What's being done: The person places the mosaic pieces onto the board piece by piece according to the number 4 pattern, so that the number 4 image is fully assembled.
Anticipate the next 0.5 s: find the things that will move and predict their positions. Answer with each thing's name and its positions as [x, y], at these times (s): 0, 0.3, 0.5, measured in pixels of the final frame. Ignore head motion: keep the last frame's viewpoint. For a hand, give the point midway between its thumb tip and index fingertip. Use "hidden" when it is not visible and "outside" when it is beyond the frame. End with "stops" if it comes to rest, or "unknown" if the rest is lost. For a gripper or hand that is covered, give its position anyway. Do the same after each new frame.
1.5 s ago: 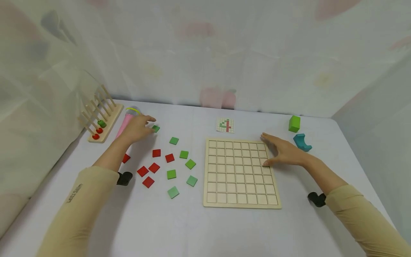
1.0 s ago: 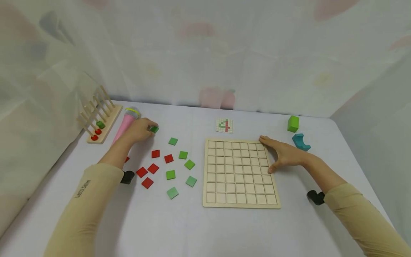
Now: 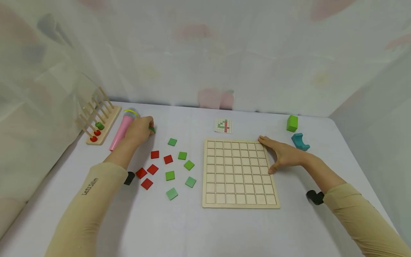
green square mosaic tile: [152, 130] [161, 125] [175, 122]
left hand: [147, 131] [157, 125] [170, 121]

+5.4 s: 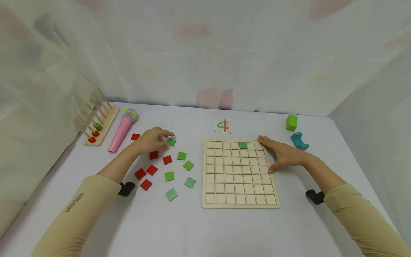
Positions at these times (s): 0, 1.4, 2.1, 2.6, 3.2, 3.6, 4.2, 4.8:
green square mosaic tile: [171, 142] [170, 143] [182, 137] [204, 141] [228, 146] [236, 148] [236, 153] [236, 153]
left hand: [166, 141] [165, 143] [178, 136] [199, 141] [225, 145] [232, 147] [233, 152] [233, 152]

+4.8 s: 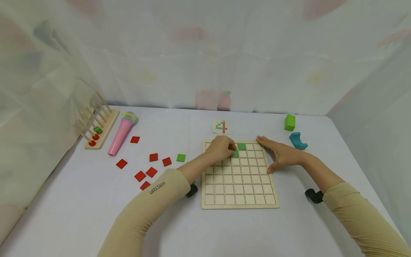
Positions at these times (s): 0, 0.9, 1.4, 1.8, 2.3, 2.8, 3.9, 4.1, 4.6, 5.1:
lime green square mosaic tile: [181, 158] [181, 158] [181, 158] [181, 158] [181, 158] [181, 158] [182, 158] [183, 158] [184, 158] [192, 151]
left hand: [232, 153] [221, 139] [192, 137] [179, 148] [178, 156] [177, 159] [178, 159] [177, 159] [178, 159] [187, 149]

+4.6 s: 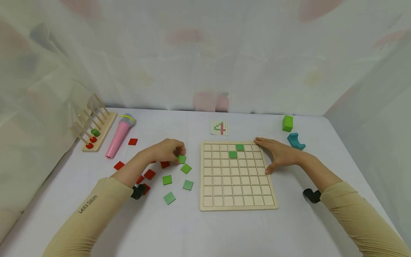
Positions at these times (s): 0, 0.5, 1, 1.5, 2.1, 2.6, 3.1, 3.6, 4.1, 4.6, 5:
lime green square mosaic tile: [182, 159] [190, 152] [211, 149] [223, 155] [226, 162] stops
left hand: [176, 160] [185, 151] [208, 149] [220, 155] [223, 162] [223, 163] [221, 159] [198, 151] [182, 163] [182, 170] [182, 171]

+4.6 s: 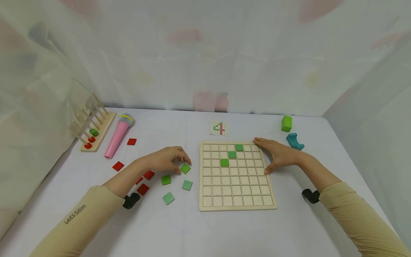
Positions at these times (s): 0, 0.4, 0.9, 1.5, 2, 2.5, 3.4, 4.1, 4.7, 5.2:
lime green square mosaic tile: [185, 168] [185, 168] [185, 168] [185, 167] [192, 161] [206, 164] [217, 171] stops
left hand: [181, 170] [181, 171] [181, 171] [181, 169] [187, 162] [202, 164] [212, 170] [212, 171] [212, 171] [205, 168]

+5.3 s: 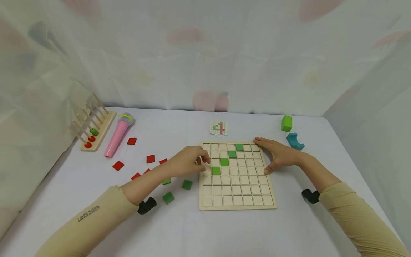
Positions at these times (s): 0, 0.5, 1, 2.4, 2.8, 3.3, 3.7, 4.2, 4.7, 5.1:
pale green square mosaic tile: [187, 184] [187, 184] [187, 184] [189, 180] [199, 176] [210, 178] [216, 179] stops
left hand: [202, 168] [188, 177] [184, 188] [186, 183] [196, 174] [207, 177] [213, 179] [214, 180] stops

